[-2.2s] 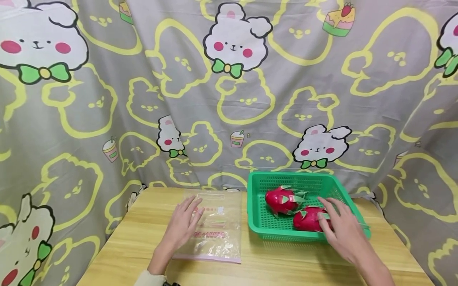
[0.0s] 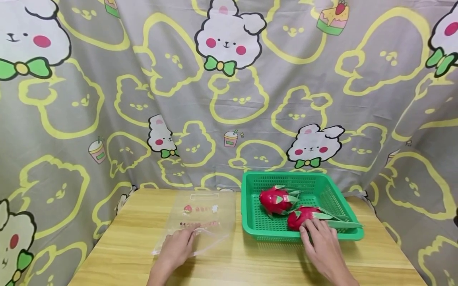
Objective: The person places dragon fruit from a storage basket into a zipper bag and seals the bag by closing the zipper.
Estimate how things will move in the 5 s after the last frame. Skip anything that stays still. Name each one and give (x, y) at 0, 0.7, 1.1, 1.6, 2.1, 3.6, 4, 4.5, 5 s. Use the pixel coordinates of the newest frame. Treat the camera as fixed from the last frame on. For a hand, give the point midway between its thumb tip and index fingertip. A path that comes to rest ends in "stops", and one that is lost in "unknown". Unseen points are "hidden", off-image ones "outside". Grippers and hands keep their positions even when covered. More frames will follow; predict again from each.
clear plastic zipper bag: (200, 222) (199, 214) (192, 198) (185, 199) (186, 202) (211, 211) (213, 210) (207, 204) (204, 201)
left hand: (198, 231) (185, 218) (173, 207) (167, 203) (169, 208) (200, 210) (199, 211) (178, 211) (169, 208)
right hand: (302, 231) (302, 232) (302, 232) (301, 232) (301, 233) (221, 215) (228, 213) (241, 202) (240, 200)

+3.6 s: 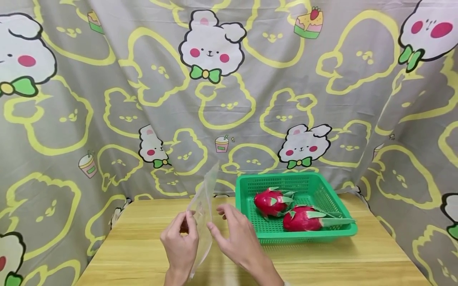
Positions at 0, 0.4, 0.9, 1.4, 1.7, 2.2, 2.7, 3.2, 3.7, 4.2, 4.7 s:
clear plastic zipper bag: (202, 216) (204, 214) (197, 209) (194, 206) (196, 207) (192, 196) (193, 200) (192, 205) (196, 205) (189, 218) (190, 221)
left hand: (191, 215) (190, 217) (169, 218) (159, 216) (177, 217) (156, 219) (159, 208) (158, 204) (168, 196) (169, 198) (177, 203)
right hand: (212, 219) (219, 217) (231, 205) (231, 203) (222, 200) (233, 198) (231, 192) (235, 196) (230, 197) (225, 209) (224, 210)

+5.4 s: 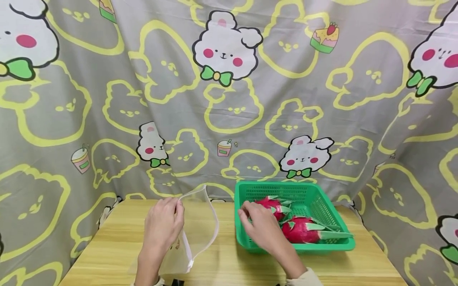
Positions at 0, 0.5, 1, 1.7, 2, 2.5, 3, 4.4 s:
dragon fruit with long green leaves: (303, 231) (303, 231) (303, 231) (303, 231) (300, 231) (301, 231) (301, 231) (302, 209)
left hand: (179, 210) (182, 209) (183, 205) (184, 207) (184, 209) (186, 209) (186, 210) (190, 210)
right hand: (240, 216) (267, 205) (285, 213) (295, 228) (296, 232) (298, 233) (298, 233) (304, 211)

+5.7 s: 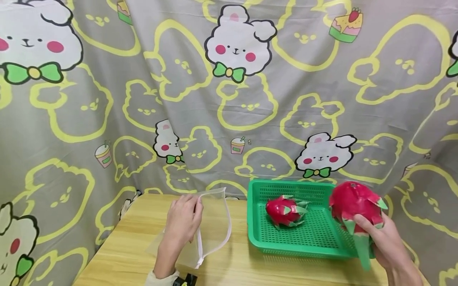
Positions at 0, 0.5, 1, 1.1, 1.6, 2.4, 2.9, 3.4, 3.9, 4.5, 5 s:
clear plastic zipper bag: (204, 230) (204, 231) (204, 230) (204, 231) (204, 229) (205, 230) (204, 230) (205, 231) (205, 230) (202, 232) (198, 239)
dragon fruit with long green leaves: (356, 207) (355, 203) (354, 200) (356, 198) (340, 197) (311, 196) (300, 198) (279, 201) (266, 203) (237, 213) (230, 221)

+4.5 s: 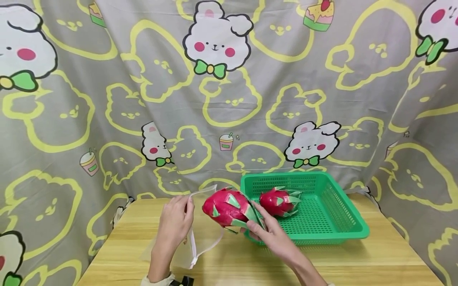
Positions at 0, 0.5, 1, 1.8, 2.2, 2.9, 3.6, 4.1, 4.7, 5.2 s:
clear plastic zipper bag: (194, 230) (191, 238) (191, 239) (190, 235) (190, 235) (190, 236) (189, 236) (188, 234) (185, 234) (188, 231)
dragon fruit with long green leaves: (228, 208) (221, 216) (217, 223) (203, 238) (198, 238) (192, 242) (189, 247) (186, 247) (186, 241) (184, 233)
left hand: (190, 207) (195, 207) (197, 208) (195, 209) (194, 207) (192, 207) (189, 206) (187, 205) (183, 204) (180, 203)
right hand: (250, 211) (240, 216) (233, 221) (213, 234) (208, 227) (200, 229) (197, 235) (191, 234) (197, 222) (213, 222)

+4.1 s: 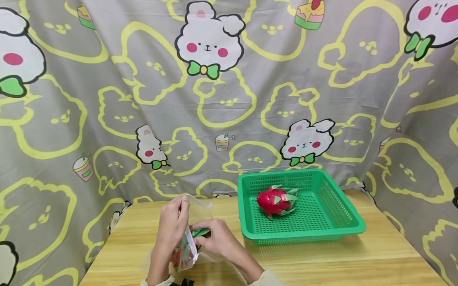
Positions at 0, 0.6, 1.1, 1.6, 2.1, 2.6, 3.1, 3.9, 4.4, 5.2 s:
clear plastic zipper bag: (186, 237) (183, 236) (186, 234) (192, 229) (192, 228) (194, 226) (199, 229) (201, 227) (202, 229) (204, 225)
dragon fruit with long green leaves: (185, 249) (184, 243) (182, 236) (183, 234) (192, 240) (201, 241) (204, 241) (205, 240) stops
left hand: (184, 207) (180, 207) (177, 205) (175, 203) (161, 205) (156, 207) (162, 207) (168, 206) (167, 206) (173, 191)
right hand: (189, 237) (194, 224) (210, 224) (219, 218) (214, 200) (209, 190) (213, 191) (224, 193) (228, 192) (230, 193)

